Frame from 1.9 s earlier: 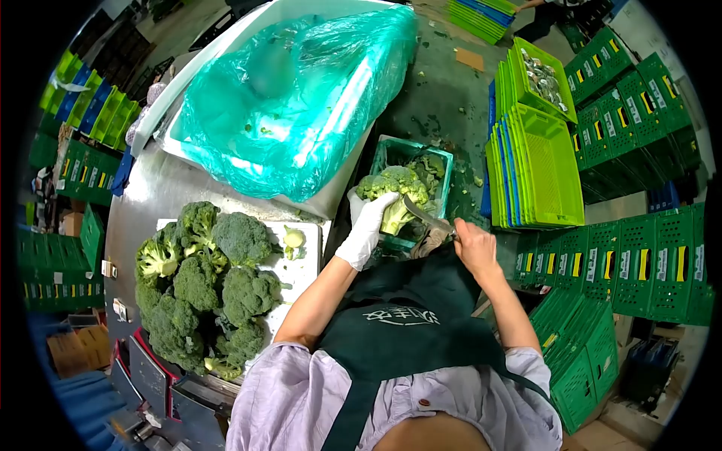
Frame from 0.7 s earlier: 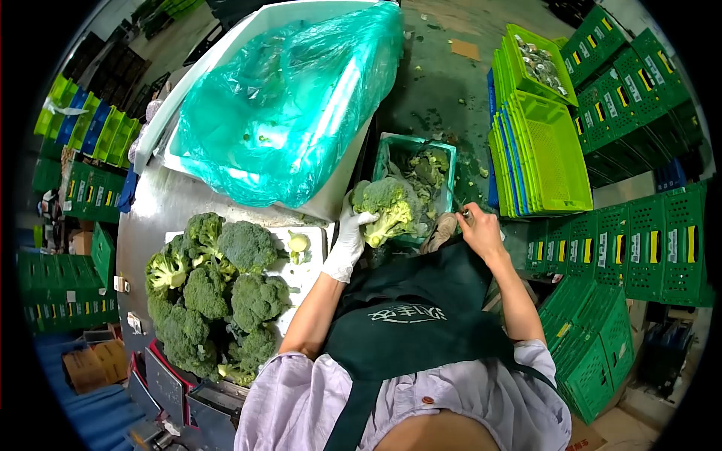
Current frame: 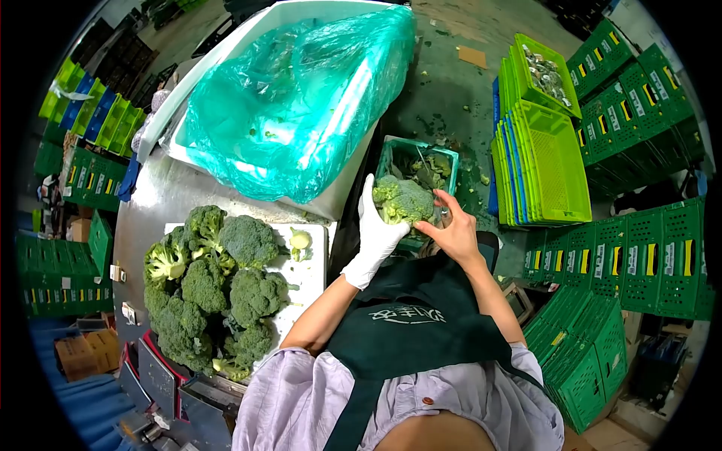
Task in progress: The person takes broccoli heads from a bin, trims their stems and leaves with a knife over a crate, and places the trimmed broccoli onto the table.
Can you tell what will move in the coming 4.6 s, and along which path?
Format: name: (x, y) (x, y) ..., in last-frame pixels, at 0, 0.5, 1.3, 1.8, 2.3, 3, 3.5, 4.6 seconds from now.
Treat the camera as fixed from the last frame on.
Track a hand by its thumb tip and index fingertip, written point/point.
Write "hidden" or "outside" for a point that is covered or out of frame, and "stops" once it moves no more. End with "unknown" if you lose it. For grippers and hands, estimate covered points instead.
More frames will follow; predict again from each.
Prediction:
broccoli head: (403, 201) (411, 202) (406, 196) (400, 201) (393, 199) (416, 199) (398, 213) (252, 258)
curved knife: (454, 200) (446, 184) (459, 202) (457, 199) (449, 179) (462, 179) (462, 183) (441, 190)
left hand: (408, 220)/(371, 175) (416, 228)/(398, 175) (392, 206)/(389, 190) (389, 209)/(384, 200) (388, 217)/(363, 182) (400, 228)/(411, 213) (372, 212)/(380, 191) (283, 281)/(274, 259)
right hand: (419, 223)/(439, 191) (416, 225)/(431, 187) (441, 214)/(453, 198) (460, 212)/(463, 200) (429, 210)/(435, 197) (438, 204)/(436, 195) (446, 215)/(453, 194) (433, 228)/(435, 212)

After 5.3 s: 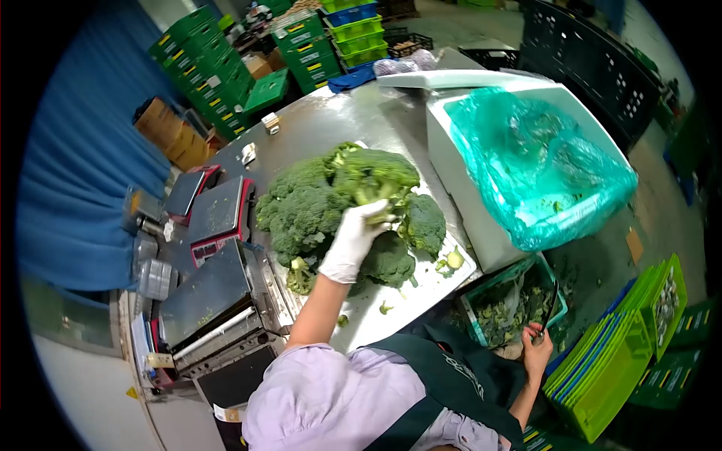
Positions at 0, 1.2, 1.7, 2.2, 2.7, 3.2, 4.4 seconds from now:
broccoli head: (375, 180) (435, 170) hidden hidden hidden hidden hidden
curved knife: (549, 311) (549, 316) (566, 330) (563, 331) (557, 345) (552, 332) (550, 345)
green plastic bin liner: (539, 165) (539, 165) (539, 177) (562, 167) (544, 169) (582, 159) (584, 181)
left hand: (379, 202)/(386, 202) (456, 205)/(460, 192) (541, 183)/(552, 180) (576, 85)/(567, 80) (564, 129)/(561, 123) (597, 159)/(593, 152) (602, 225)/(600, 218)
right hand: (525, 331)/(532, 325) (530, 332)/(534, 330) (546, 341)/(550, 342) (544, 340)/(546, 341) (549, 343)/(553, 343) (541, 342)/(544, 340) (535, 355)/(539, 356)

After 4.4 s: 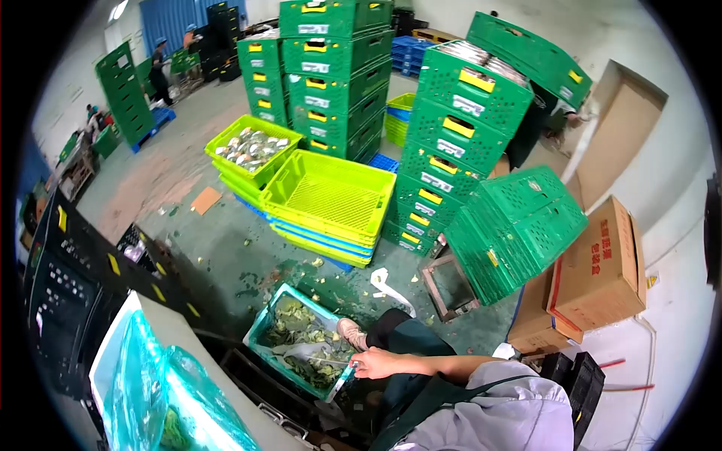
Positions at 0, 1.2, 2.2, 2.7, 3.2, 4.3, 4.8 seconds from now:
curved knife: (337, 362) (333, 363) (126, 263) (208, 305) (299, 324) hidden (339, 347)
green plastic bin liner: (169, 400) (180, 447) (137, 434) (159, 435) outside stops
left hand: (199, 382)/(192, 373) outside/(170, 450) outside/(105, 443) (112, 448)/(110, 442) unknown
right hand: (356, 377)/(353, 366) (349, 379)/(346, 371) (138, 273)/(143, 264) (199, 311)/(208, 315) (301, 325)/(308, 330) unknown

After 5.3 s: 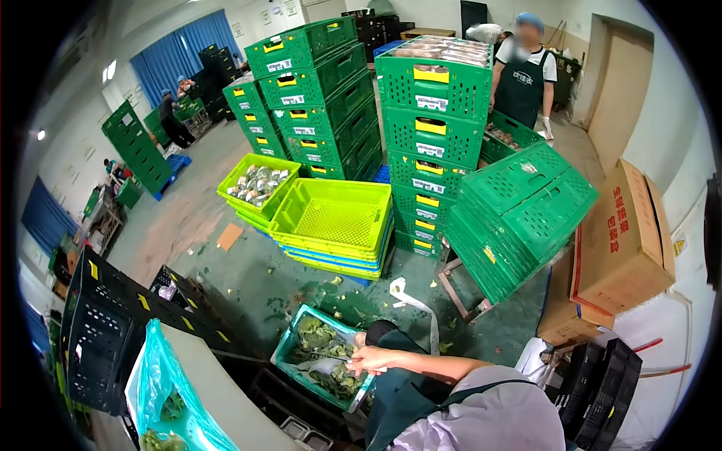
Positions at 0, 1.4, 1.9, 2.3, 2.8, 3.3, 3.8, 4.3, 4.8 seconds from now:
broccoli head: (161, 442) (294, 416) (299, 417) (298, 416) (285, 411) (296, 414) (295, 412) (295, 409) (282, 409)
curved knife: (337, 360) (317, 393) (304, 397) (324, 379) (328, 374) (317, 384) (311, 382) (302, 342) (312, 385)
left hand: outside/(146, 449) (281, 432)/(267, 424) (289, 432)/(270, 435) (294, 424)/(271, 431) (277, 431)/(256, 419) (272, 431)/(268, 409) (276, 425)/(262, 411) (272, 417)/(267, 408) (280, 416)/(254, 419)
right hand: (347, 365)/(356, 369) (329, 394)/(329, 385) (317, 390)/(314, 387) (338, 379)/(338, 374) (335, 378)/(336, 369) (338, 372)/(331, 367) (321, 353)/(315, 353) (316, 330)/(314, 328) (328, 367)/(326, 363)

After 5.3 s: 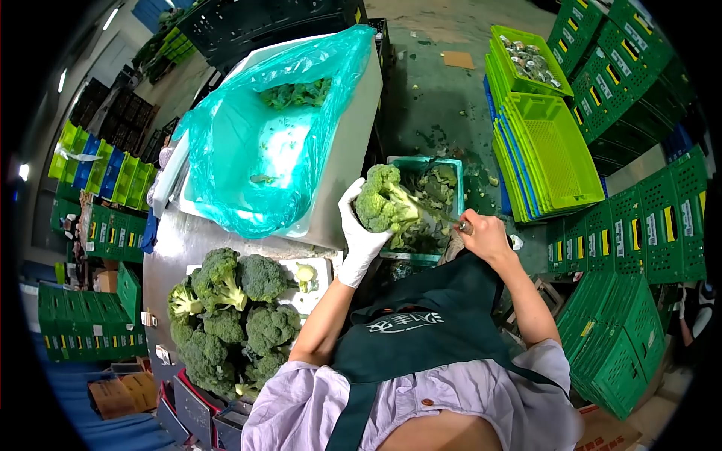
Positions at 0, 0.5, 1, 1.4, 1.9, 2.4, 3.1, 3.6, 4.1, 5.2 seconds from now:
broccoli head: (385, 202) (414, 215) (411, 226) (407, 222) (384, 213) (384, 216) (382, 228) (382, 219) (393, 218) (410, 219)
curved knife: (440, 215) (435, 181) (433, 175) (434, 179) (439, 220) (438, 215) (458, 211) (434, 223) (432, 220) (447, 217)
left hand: (397, 220)/(361, 186) (417, 238)/(402, 204) (377, 207)/(382, 189) (380, 212)/(395, 198) (354, 201)/(379, 189) (357, 203)/(382, 192) (352, 211)/(377, 204) (357, 212)/(376, 203) (368, 203)/(392, 196) (398, 268)/(383, 204)
right hand: (460, 229)/(466, 221) (425, 218)/(429, 212) (440, 210)/(431, 225) (438, 212)/(431, 217) (453, 232)/(462, 224) (457, 226)/(462, 220) (461, 222)/(465, 220) (454, 234)/(456, 229) (419, 235)/(426, 210) (441, 220)/(425, 227)

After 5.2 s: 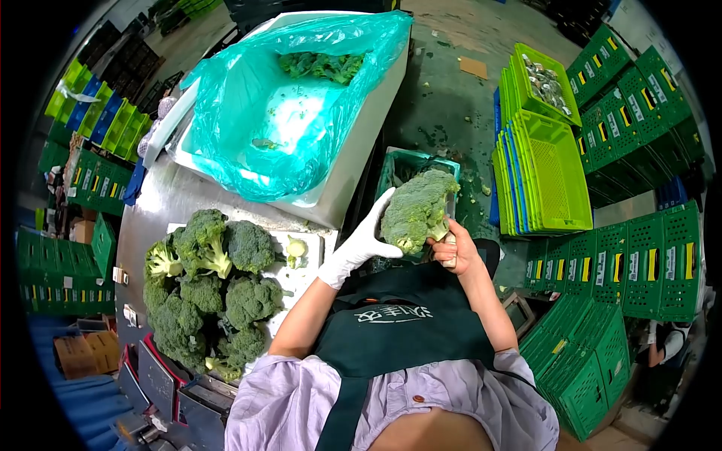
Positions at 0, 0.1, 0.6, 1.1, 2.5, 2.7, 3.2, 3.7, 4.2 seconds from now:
broccoli head: (419, 210) (421, 210) (406, 207) (404, 235) (402, 238) (395, 211) (393, 190) (403, 210) (407, 230)
curved knife: (452, 214) (452, 214) (452, 225) (440, 224) (456, 206) (452, 218) (446, 219) (436, 222) (466, 203)
left hand: (404, 256)/(396, 189) (413, 263)/(397, 188) (387, 217)/(386, 189) (383, 226)/(390, 221) (389, 232)/(393, 215) (377, 217)/(381, 186) (383, 205)/(374, 177) (376, 216)/(382, 190) (378, 223)/(392, 211)
right hand: (446, 216)/(428, 220) (447, 215)/(428, 222) (442, 231)/(433, 244) (466, 232)/(461, 215) (466, 220)/(468, 214) (455, 224)/(458, 216) (459, 232)/(458, 222) (461, 222)/(463, 216) (474, 210)/(476, 207)

